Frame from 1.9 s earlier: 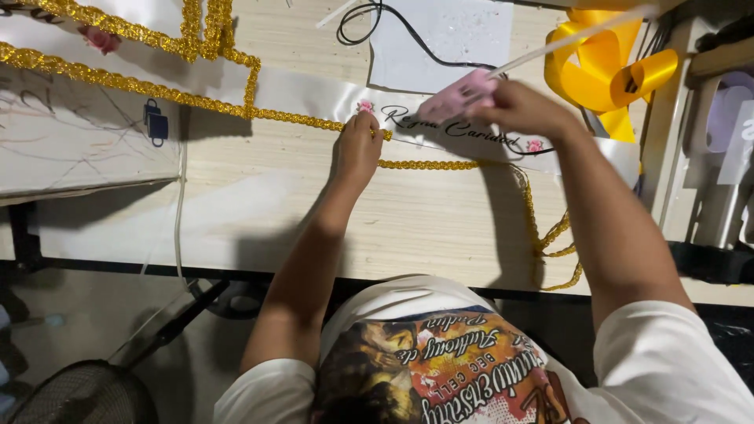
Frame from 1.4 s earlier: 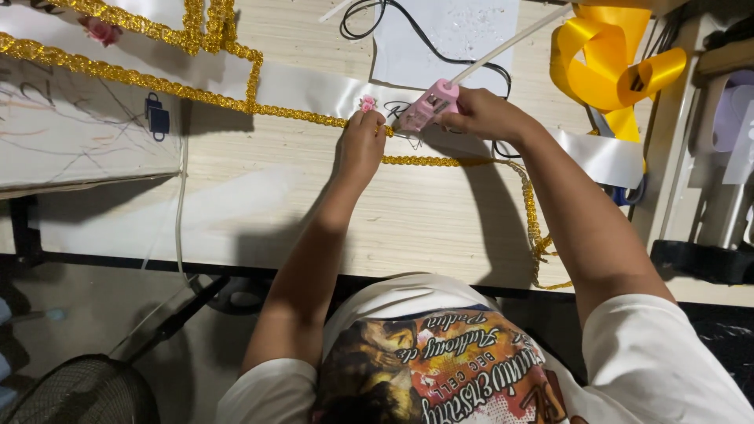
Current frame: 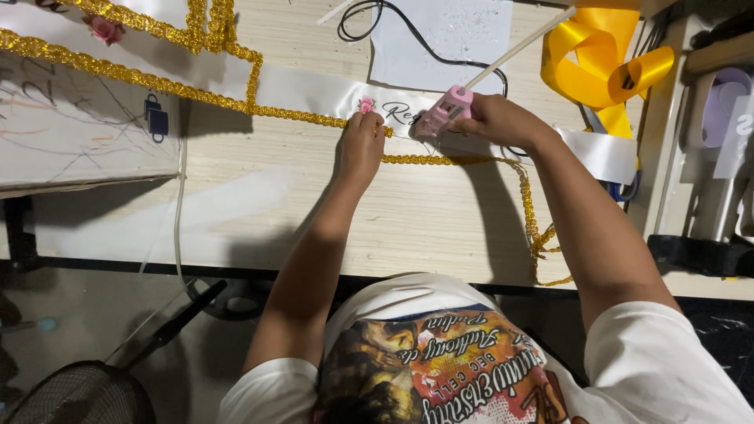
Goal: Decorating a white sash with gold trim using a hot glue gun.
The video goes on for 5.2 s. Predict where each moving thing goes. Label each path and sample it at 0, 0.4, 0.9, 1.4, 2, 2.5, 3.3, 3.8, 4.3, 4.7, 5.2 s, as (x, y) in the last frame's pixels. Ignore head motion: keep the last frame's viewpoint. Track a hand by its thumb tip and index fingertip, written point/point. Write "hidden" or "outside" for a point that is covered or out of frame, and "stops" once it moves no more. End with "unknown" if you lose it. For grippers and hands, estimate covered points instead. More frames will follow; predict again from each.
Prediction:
pink hot glue gun: (447, 112) (455, 114) (470, 115) (480, 126) (518, 30) stops
long gold braided trim: (442, 160) (442, 159) (442, 158) (442, 158) (445, 161) (446, 151) (422, 155) (454, 153) (456, 147) stops
left hand: (382, 130)/(379, 121) (382, 129)/(379, 121) (382, 128)/(379, 121) (382, 127)/(378, 120) (385, 134)/(381, 124) (383, 123)/(379, 117) (385, 140)/(387, 128) stops
right hand: (453, 126)/(463, 125) (467, 126)/(469, 123) (479, 129)/(484, 125) (486, 142)/(495, 132) (509, 54)/(513, 52) (485, 122)/(463, 126) (412, 154)/(410, 163) (462, 155)/(462, 163) (467, 148)/(473, 147) stops

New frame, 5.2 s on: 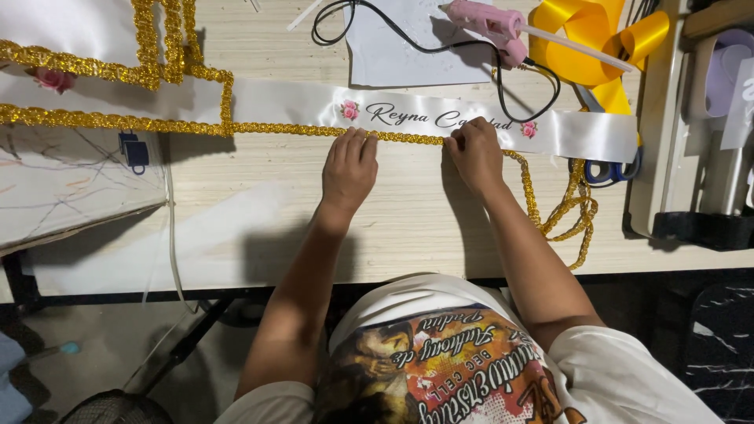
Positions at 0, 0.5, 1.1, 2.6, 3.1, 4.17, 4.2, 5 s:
left hand: (370, 149)/(371, 136) (392, 163)/(390, 135) (397, 168)/(394, 134) (392, 168)/(379, 136) (392, 168)/(377, 136) (368, 162)/(370, 143) stops
right hand: (448, 140)/(457, 143) (449, 143)/(453, 132) (437, 156)/(428, 133) (431, 167)/(431, 150) (453, 159)/(460, 148) (385, 159)/(381, 138) (386, 159)/(381, 138) (408, 163)/(409, 147)

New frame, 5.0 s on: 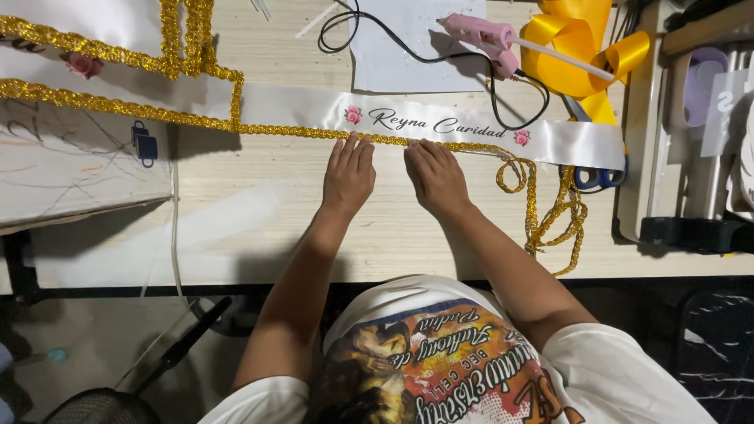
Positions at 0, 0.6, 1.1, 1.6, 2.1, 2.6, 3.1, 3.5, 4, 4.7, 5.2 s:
long gold braided trim: (441, 145) (439, 144) (436, 145) (439, 145) (439, 145) (436, 143) (435, 143) (435, 146) (402, 141) (410, 139) (430, 143)
white "Reyna Caridad" sash: (422, 122) (422, 122) (422, 122) (422, 122) (422, 122) (422, 122) (422, 122) (425, 123) (380, 120) stops
left hand: (369, 160)/(370, 145) (369, 161)/(370, 146) (382, 160)/(382, 139) (385, 161)/(385, 140) (382, 159)/(384, 141) (379, 155)/(382, 139) (366, 148)/(368, 133) (275, 122)/(248, 131) (215, 125)/(205, 128) (386, 154)/(387, 143) (389, 147)/(394, 135)
right hand: (410, 163)/(411, 147) (443, 167)/(442, 146) (470, 156)/(470, 143) (392, 170)/(391, 145) (413, 171)/(411, 147) (440, 171)/(442, 147) (439, 165)/(441, 145) (454, 159)/(451, 148) (470, 150)/(468, 147) (433, 146)/(435, 136) (496, 150)/(500, 145)

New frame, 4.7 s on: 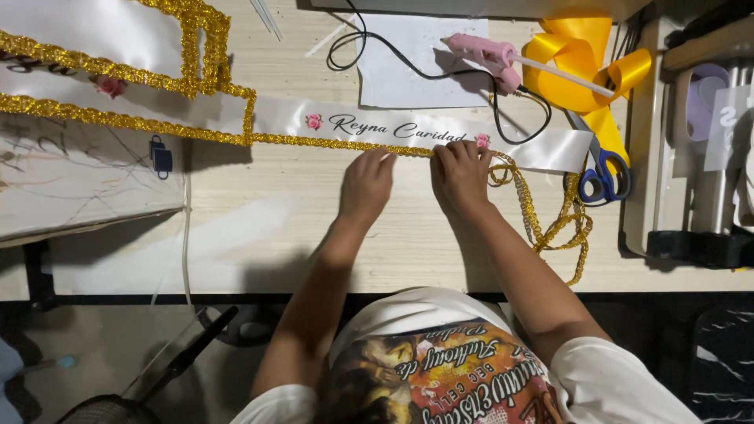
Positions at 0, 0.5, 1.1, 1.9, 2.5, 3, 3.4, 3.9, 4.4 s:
pink hot glue gun: (488, 54) (488, 54) (488, 54) (488, 54) (488, 54) (488, 54) (488, 61) (474, 35) (458, 129)
long gold braided trim: (412, 151) (433, 155) (417, 173) (432, 160) (388, 202) (422, 202) (429, 209) stops
left hand: (389, 165)/(390, 155) (392, 158)/(397, 147) (385, 156)/(385, 145) (338, 130)/(334, 124) (394, 163)/(390, 160) (400, 159)/(382, 160) (400, 159)/(389, 160) (400, 158)/(390, 153) (398, 156)/(391, 149)
right hand: (435, 158)/(437, 148) (497, 162)/(501, 157) (418, 193)/(416, 174) (504, 166)/(504, 158) (380, 225)/(378, 219) (471, 163)/(474, 157) (488, 80)/(501, 59) (477, 56)/(486, 32) (468, 149)/(465, 139)

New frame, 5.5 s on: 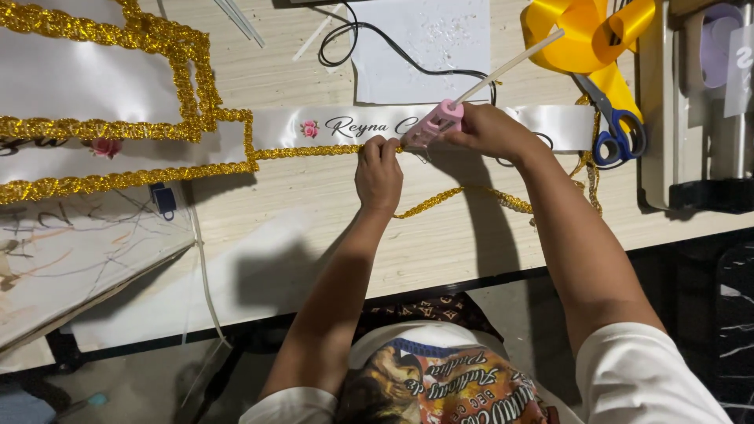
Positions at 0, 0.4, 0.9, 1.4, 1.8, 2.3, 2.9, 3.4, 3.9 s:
pink hot glue gun: (434, 125) (432, 125) (439, 126) (456, 126) (472, 125) (489, 126) (503, 126) (586, 49) (514, 8)
long gold braided trim: (441, 197) (440, 196) (440, 196) (441, 193) (443, 194) (444, 194) (451, 192) (456, 196) (466, 169)
left hand: (391, 152)/(394, 142) (389, 151)/(393, 142) (389, 149)/(392, 142) (388, 149)/(393, 141) (389, 148)/(393, 140) (389, 149)/(395, 142) (393, 148)/(398, 138) (404, 152)/(406, 143) (419, 159)/(403, 140)
right hand: (447, 139)/(450, 124) (442, 138)/(448, 123) (449, 137)/(453, 124) (466, 138)/(469, 126) (481, 139)/(484, 123) (498, 139)/(500, 126) (510, 140)/(523, 128) (570, 59)/(555, 52) (513, 37)/(525, 21)

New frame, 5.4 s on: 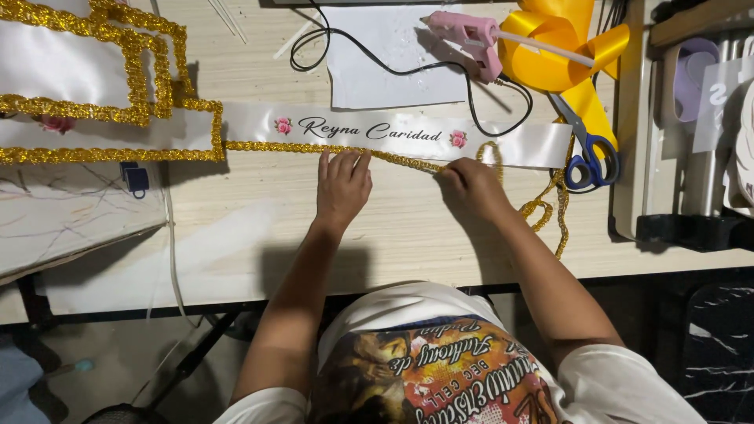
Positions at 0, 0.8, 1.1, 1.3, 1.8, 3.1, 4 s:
right hand: (444, 174)/(445, 170) (450, 158)/(460, 160) (450, 159)/(463, 156) (454, 156)/(460, 145) (448, 169)/(444, 157) (393, 179)/(392, 153) (420, 170)/(422, 154)

